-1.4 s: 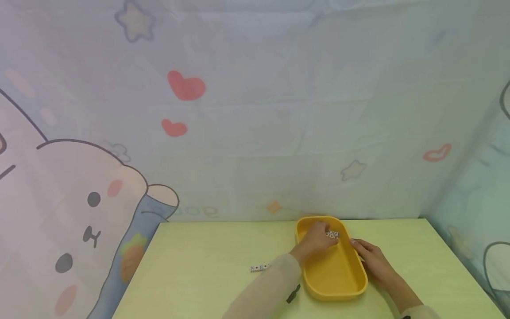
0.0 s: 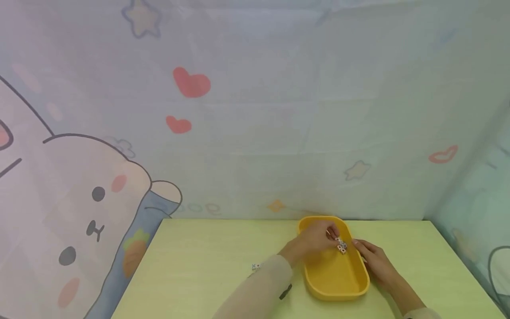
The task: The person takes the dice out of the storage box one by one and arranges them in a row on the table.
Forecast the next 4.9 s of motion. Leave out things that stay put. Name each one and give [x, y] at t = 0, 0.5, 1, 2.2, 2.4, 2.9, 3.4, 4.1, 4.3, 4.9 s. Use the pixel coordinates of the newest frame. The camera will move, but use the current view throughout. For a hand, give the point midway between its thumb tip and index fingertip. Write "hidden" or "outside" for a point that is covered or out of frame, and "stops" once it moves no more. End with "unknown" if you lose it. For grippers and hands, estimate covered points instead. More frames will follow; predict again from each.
small white die: [337, 239] [306, 230] [268, 242] [250, 266] [250, 266] hidden hidden [249, 268] stops
left hand: [330, 236] [303, 228] [268, 236] [250, 260] [252, 260] [281, 242] [318, 235] [331, 238] [332, 240] [333, 244]

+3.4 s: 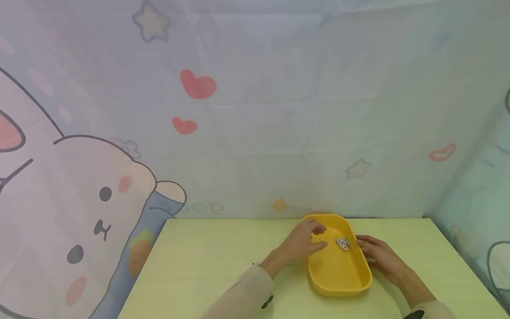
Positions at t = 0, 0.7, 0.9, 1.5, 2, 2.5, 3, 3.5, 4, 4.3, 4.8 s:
small white die: hidden hidden hidden hidden hidden [338, 247] [340, 244] [294, 243] [255, 251] [251, 261] [248, 265]
left hand: [321, 232] [333, 236] [334, 238] [335, 242] [332, 241] [330, 241] [333, 240] [293, 238] [256, 247] [250, 255] [251, 260]

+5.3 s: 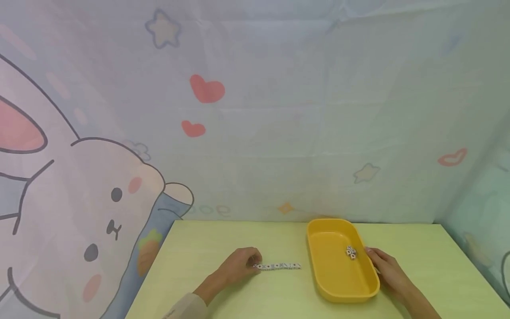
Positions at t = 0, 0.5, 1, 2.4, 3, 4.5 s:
small white die: hidden hidden hidden [348, 251] [348, 247] [325, 237]
left hand: [259, 261] [285, 238] [318, 235] [340, 245] [340, 243] [319, 235]

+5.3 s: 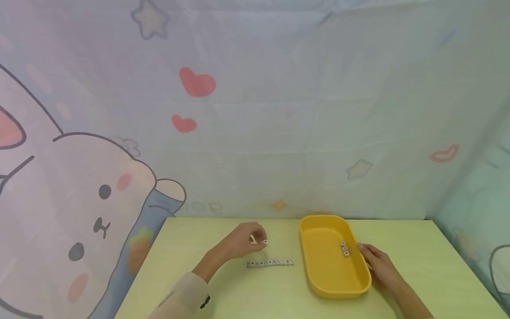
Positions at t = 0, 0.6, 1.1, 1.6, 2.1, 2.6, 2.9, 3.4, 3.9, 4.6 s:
small white die: [265, 242] [242, 256] [244, 262] stops
left hand: [264, 238] [242, 252] [243, 257] [245, 259] [246, 259] [277, 240] [295, 232] [328, 238] [338, 244] [337, 248]

